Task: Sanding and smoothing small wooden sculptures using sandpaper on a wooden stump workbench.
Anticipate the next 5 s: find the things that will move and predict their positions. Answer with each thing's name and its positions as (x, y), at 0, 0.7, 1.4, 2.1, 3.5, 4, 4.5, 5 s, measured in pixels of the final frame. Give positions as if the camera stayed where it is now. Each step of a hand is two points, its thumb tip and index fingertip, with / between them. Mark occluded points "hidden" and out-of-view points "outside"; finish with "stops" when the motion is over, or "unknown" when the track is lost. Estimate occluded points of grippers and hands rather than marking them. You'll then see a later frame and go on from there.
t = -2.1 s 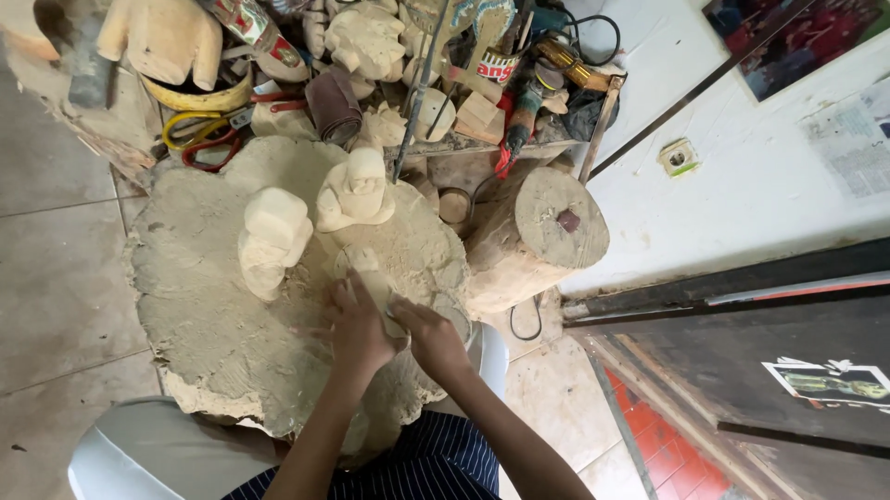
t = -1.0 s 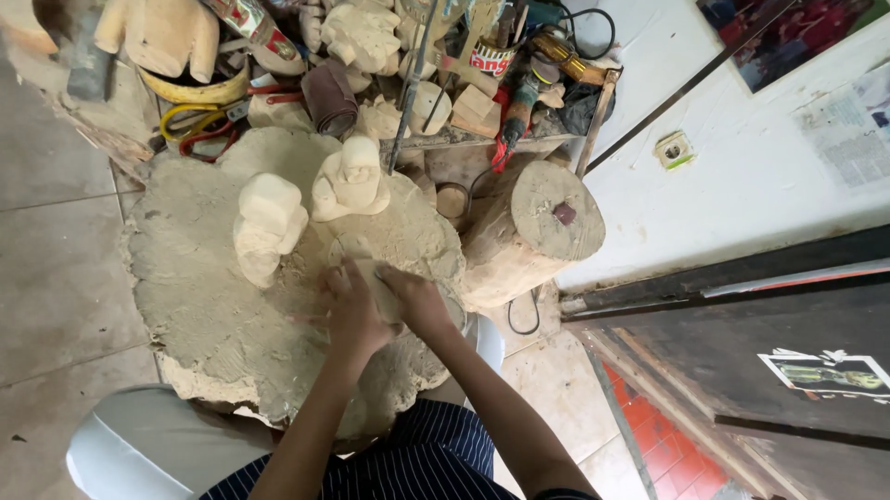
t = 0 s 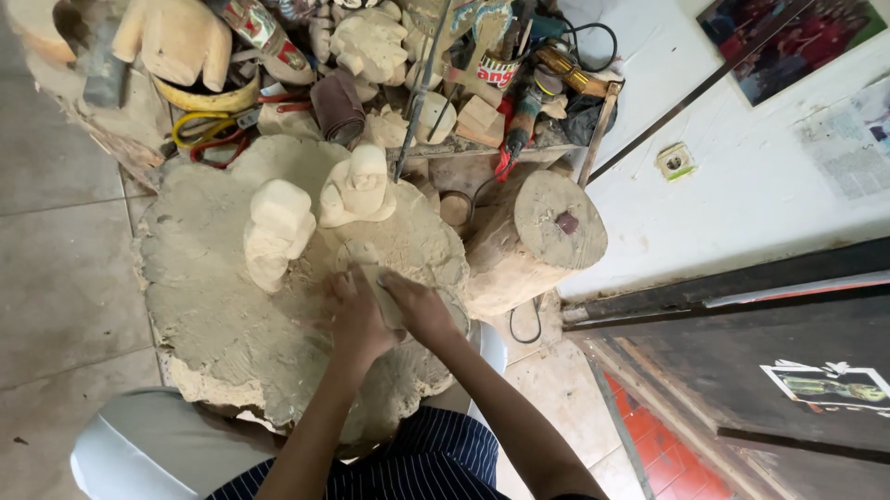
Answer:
small piece of dark sandpaper: (382, 279) (379, 287) (387, 311) (410, 286) (414, 284) (394, 288) (384, 272) (386, 274)
left hand: (404, 342)/(349, 264) (400, 340)/(349, 267) (404, 339)/(349, 268) (408, 340)/(375, 268) (413, 333)/(368, 257) (409, 338)/(362, 260) stops
right hand: (398, 294)/(383, 283) (397, 300)/(382, 291) (405, 323)/(385, 312) (422, 287)/(417, 278) (424, 287)/(420, 276) (402, 300)/(390, 287) (396, 283)/(381, 273) (399, 281)/(382, 272)

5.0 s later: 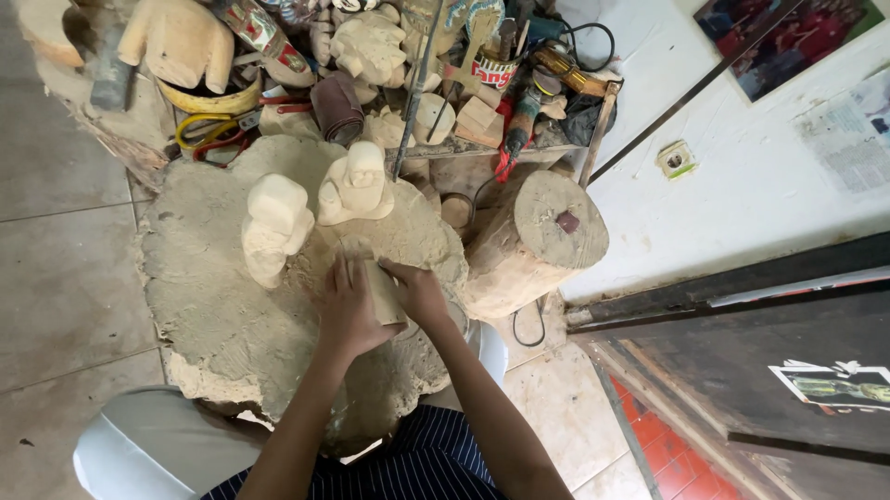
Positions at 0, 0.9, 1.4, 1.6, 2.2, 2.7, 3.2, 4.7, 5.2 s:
small carved wooden figurine: (378, 289) (376, 287) (376, 285) (378, 286) (375, 285) (374, 286) (374, 287) (377, 293) (357, 293)
small piece of dark sandpaper: (384, 265) (394, 283) (391, 283) (385, 263) (389, 272) hidden hidden (401, 289) (374, 302)
left hand: (402, 323)/(360, 253) (403, 328)/(357, 252) (404, 324)/(360, 255) (404, 320)/(359, 252) (403, 327)/(357, 254) (402, 328)/(355, 253) (402, 329)/(357, 255) (407, 325)/(349, 248) (391, 332)/(328, 261)
right hand: (397, 272)/(380, 263) (406, 289)/(387, 281) (405, 288)/(386, 279) (398, 270)/(379, 260) (402, 281)/(384, 270) (402, 281)/(382, 274) (399, 281)/(382, 271) (412, 295)/(397, 278) (380, 313)/(371, 297)

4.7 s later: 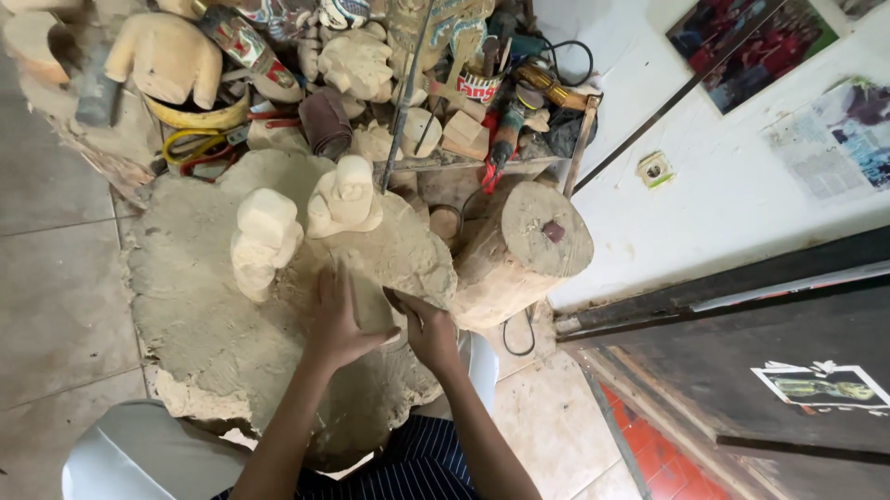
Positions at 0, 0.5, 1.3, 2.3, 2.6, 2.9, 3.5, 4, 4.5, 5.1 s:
small carved wooden figurine: (369, 301) (349, 301) (343, 303) (353, 302) (358, 298) (357, 283) (357, 300) (358, 294) (362, 291) (354, 282)
small piece of dark sandpaper: (392, 297) (366, 310) hidden (377, 278) (379, 277) (380, 277) (380, 276) (381, 275) (408, 291) (412, 302)
left hand: (399, 332)/(341, 257) (382, 339)/(320, 269) (374, 341)/(325, 278) (373, 345)/(328, 281) (372, 342)/(347, 277) (392, 314)/(394, 265) (373, 263)/(350, 237) (372, 259)/(350, 245) (376, 257)/(373, 236) (383, 264)/(387, 254)
right hand: (403, 302)/(389, 286) (372, 321)/(363, 304) (323, 297)/(322, 272) (373, 291)/(370, 258) (373, 291)/(377, 262) (373, 292)/(377, 265) (378, 289)/(378, 262) (378, 296)/(382, 264) (409, 298)/(415, 271) (416, 302)/(417, 280)

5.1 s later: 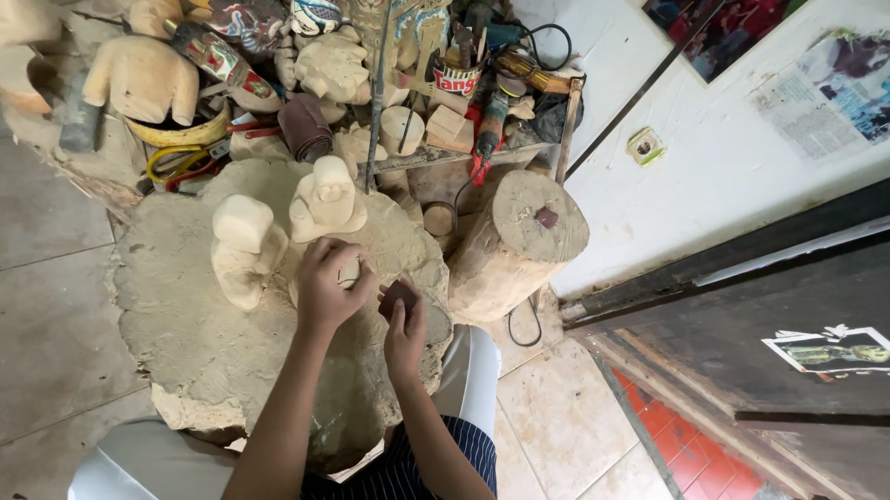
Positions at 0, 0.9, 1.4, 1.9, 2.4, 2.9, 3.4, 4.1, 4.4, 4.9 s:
small carved wooden figurine: (334, 283) (339, 332) (339, 303) (341, 303) (343, 304) (345, 301) (346, 308) (336, 316) (335, 309) (326, 305)
small piece of dark sandpaper: (398, 300) (385, 297) (389, 282) (384, 287) (371, 260) (368, 266) (365, 279) (389, 316) (401, 309) (375, 284)
left hand: (362, 263)/(365, 253) (389, 375)/(385, 362) (378, 358)/(373, 355) (358, 303)/(351, 279) (344, 284)/(326, 258) (343, 283)/(326, 263) (339, 282)/(323, 263) (310, 293)/(301, 283) (305, 308)/(287, 314) (310, 307)/(268, 276)
right hand: (402, 300)/(401, 278) (392, 300)/(380, 285) (401, 289)/(394, 270) (381, 296)/(383, 281) (373, 266)/(371, 260) (375, 285)/(372, 254) (370, 305)/(360, 280) (393, 313)/(390, 303) (402, 310)/(398, 299) (373, 295)/(372, 270)

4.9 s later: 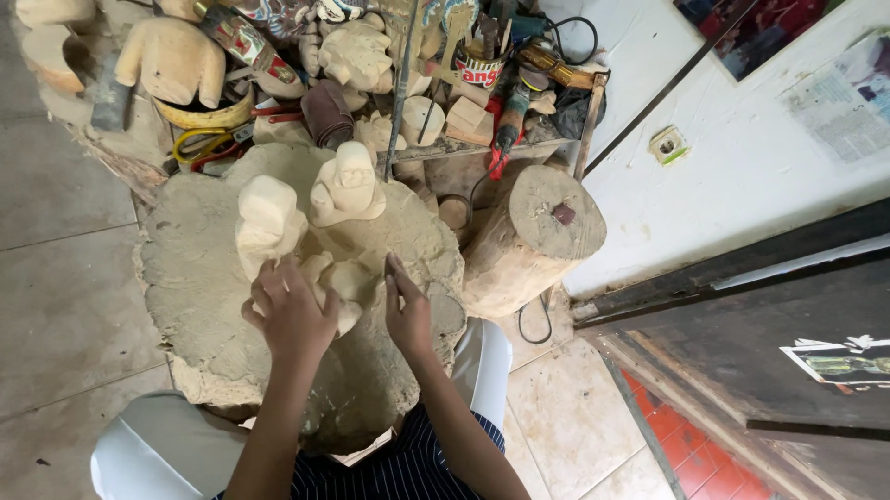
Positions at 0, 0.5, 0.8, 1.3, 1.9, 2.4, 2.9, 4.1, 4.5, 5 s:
small carved wooden figurine: (342, 287) (355, 286) (354, 284) (354, 288) (357, 291) (359, 285) (358, 283) (366, 265) stops
small piece of dark sandpaper: (391, 268) (369, 281) hidden hidden hidden hidden (406, 248) (402, 250) (377, 244) (390, 252)
left hand: (326, 288)/(286, 256) (342, 289)/(318, 260) (336, 297)/(320, 265) (337, 298)/(324, 267) (336, 296)/(324, 265) (336, 295)/(322, 265) (331, 298)/(318, 264) (348, 267)/(343, 237) (361, 238)/(374, 233) (357, 241)/(375, 231)
right hand: (389, 279)/(389, 255) (365, 296)/(364, 268) (357, 291)/(352, 260) (356, 275)/(351, 254) (373, 268)/(362, 246) (395, 236)/(389, 218) (412, 241)/(402, 240) (422, 238)/(403, 219) (391, 240)/(378, 215) (396, 254)/(386, 231)

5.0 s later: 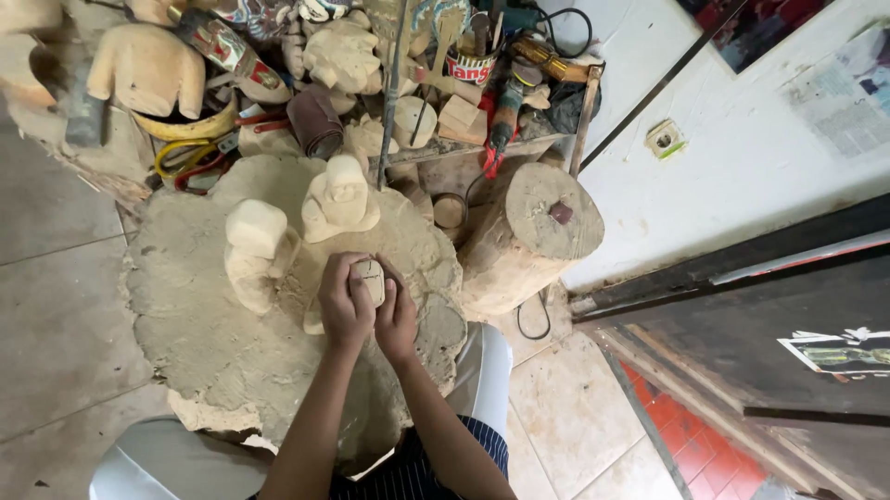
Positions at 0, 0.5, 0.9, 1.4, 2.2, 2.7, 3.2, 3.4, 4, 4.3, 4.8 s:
small carved wooden figurine: (362, 287) (363, 294) (368, 319) (354, 350) (360, 324) (356, 303) stops
small piece of dark sandpaper: (385, 275) (392, 295) (384, 293) (386, 308) (395, 277) (388, 259) (389, 259) (396, 265) (395, 261) (388, 261) (384, 260)
left hand: (351, 268)/(369, 256) (349, 271)/(366, 260) (355, 308)/(377, 293) (387, 395)/(370, 369) (381, 379)/(354, 320) (385, 362)/(351, 295) (374, 285)/(363, 250) (374, 264)/(356, 223) (348, 260)/(349, 228) (342, 265)/(355, 238) (326, 262)/(327, 239)
right hand: (392, 277)/(380, 253) (396, 294)/(385, 276) (396, 295)/(378, 277) (395, 307)/(376, 297) (408, 278)/(393, 267) (399, 260)/(385, 248) (395, 258)/(382, 247) (399, 260)/(386, 247) (402, 261)/(389, 248) (395, 261)/(382, 249) (393, 263)/(379, 251)

